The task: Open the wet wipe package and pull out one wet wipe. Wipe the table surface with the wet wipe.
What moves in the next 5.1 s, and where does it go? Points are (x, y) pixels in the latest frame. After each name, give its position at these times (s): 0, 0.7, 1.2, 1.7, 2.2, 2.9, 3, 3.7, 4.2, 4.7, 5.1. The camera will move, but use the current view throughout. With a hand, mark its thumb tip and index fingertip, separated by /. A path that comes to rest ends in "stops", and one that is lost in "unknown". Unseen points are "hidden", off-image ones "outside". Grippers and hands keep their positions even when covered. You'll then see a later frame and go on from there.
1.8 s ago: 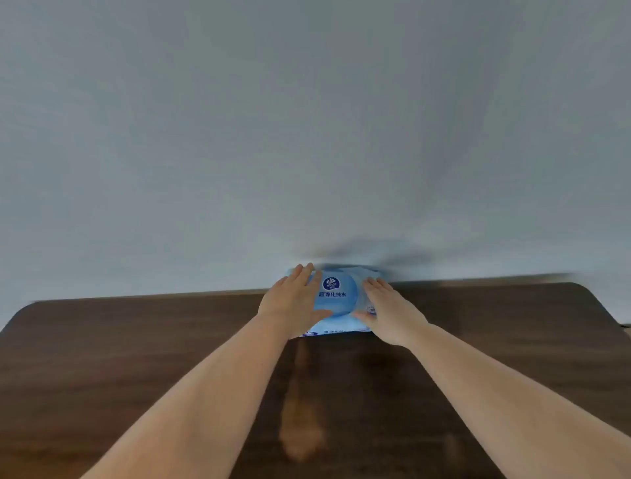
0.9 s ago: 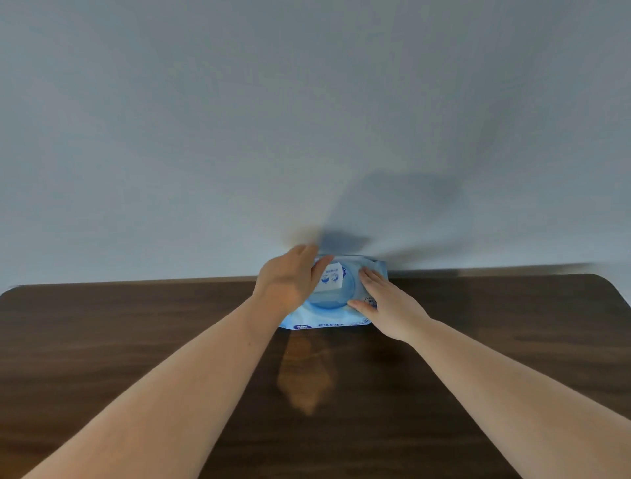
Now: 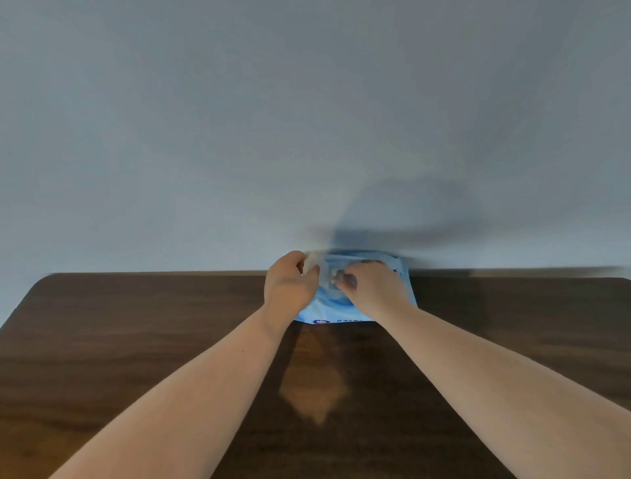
white wet wipe: hidden (346, 266) (269, 282) (154, 312) (153, 349) (28, 379) (17, 381) (241, 363) (543, 377) outside (495, 377)
left hand: (313, 264)/(308, 273) (313, 262)/(307, 254) (264, 267)/(268, 269) (118, 331)/(131, 320) (47, 422)/(37, 405) outside outside (145, 448)/(111, 396) (415, 413)/(383, 348) (498, 415)/(456, 347) (400, 420)/(359, 350)
right hand: (337, 274)/(348, 278) (359, 253)/(360, 256) (277, 245)/(282, 260) (198, 311)/(194, 279) (161, 351)/(182, 326) outside/(4, 371) outside (211, 385)/(226, 344) (507, 378)/(520, 348) outside (463, 384)/(473, 348)

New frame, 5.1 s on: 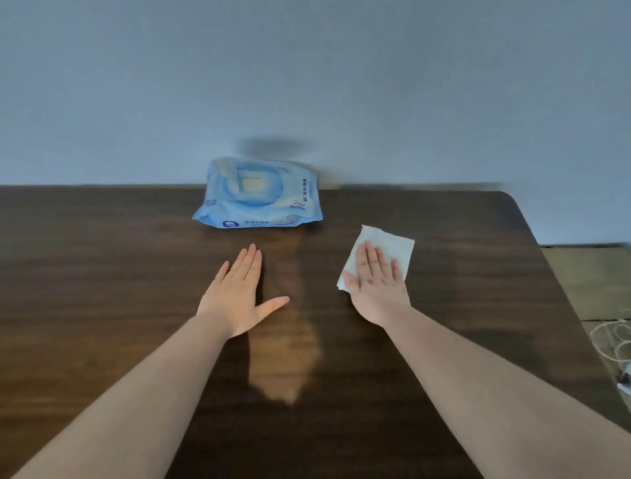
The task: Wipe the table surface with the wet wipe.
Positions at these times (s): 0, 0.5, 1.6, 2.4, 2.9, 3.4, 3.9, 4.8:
white wet wipe: (377, 263) (109, 277) (89, 275) (508, 286) (445, 306) (120, 329) outside (282, 326)
left hand: (287, 294)/(259, 244) outside outside (368, 305)/(341, 256) (296, 327)/(266, 279) outside outside (143, 408)/(110, 348)
right hand: (349, 269)/(364, 243) (71, 302)/(87, 267) (52, 299)/(70, 263) (476, 283)/(493, 265) (414, 311)/(432, 286) (79, 357)/(104, 311) outside (251, 341)/(266, 303)

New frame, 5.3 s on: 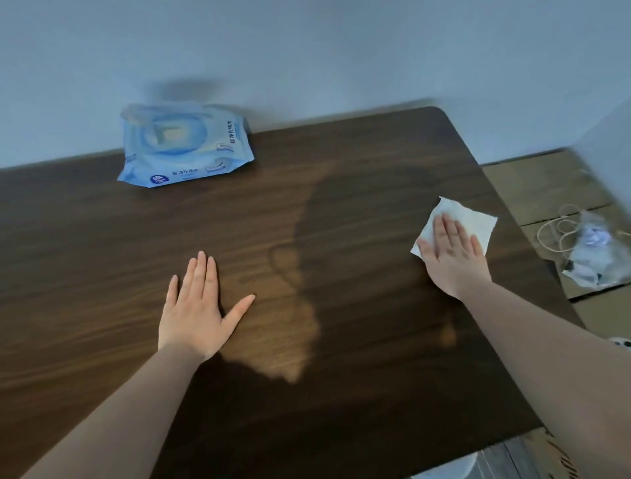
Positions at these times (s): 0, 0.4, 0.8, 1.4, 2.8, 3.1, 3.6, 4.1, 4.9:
white wet wipe: (454, 233) (368, 239) (84, 289) outside (457, 299) (460, 305) (199, 331) outside (35, 399)
left hand: (247, 293)/(209, 254) (188, 326)/(148, 282) outside outside (278, 375)/(237, 315) (277, 373)/(236, 314) outside outside outside
right hand: (425, 238)/(441, 215) (338, 248)/(356, 221) (46, 319)/(65, 278) outside (422, 305)/(438, 275) (423, 307)/(444, 279) (164, 358)/(182, 310) outside outside/(5, 391)

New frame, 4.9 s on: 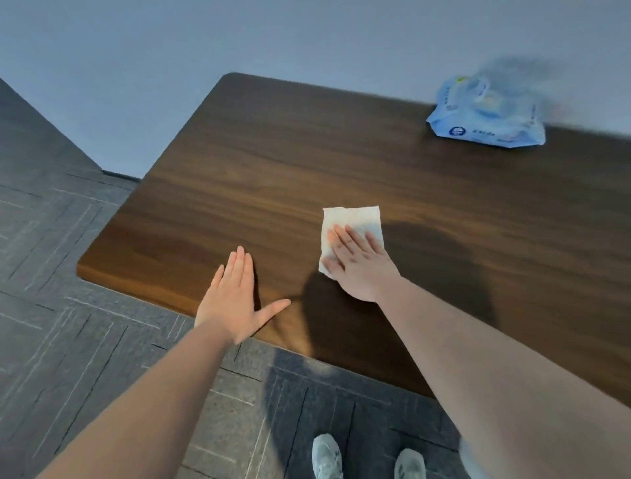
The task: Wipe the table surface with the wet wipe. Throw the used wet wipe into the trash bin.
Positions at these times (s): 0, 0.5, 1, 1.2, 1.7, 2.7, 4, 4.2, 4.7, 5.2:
white wet wipe: (352, 242) outside outside outside (414, 292) (254, 257) outside outside outside outside
left hand: (290, 297)/(247, 249) (546, 328)/(505, 261) outside/(614, 286) (601, 336)/(567, 273) (306, 286)/(285, 246) (224, 290)/(197, 241) outside outside outside outside
right hand: (328, 255)/(331, 228) outside outside outside (382, 296)/(399, 266) (230, 281)/(233, 248) outside outside outside outside

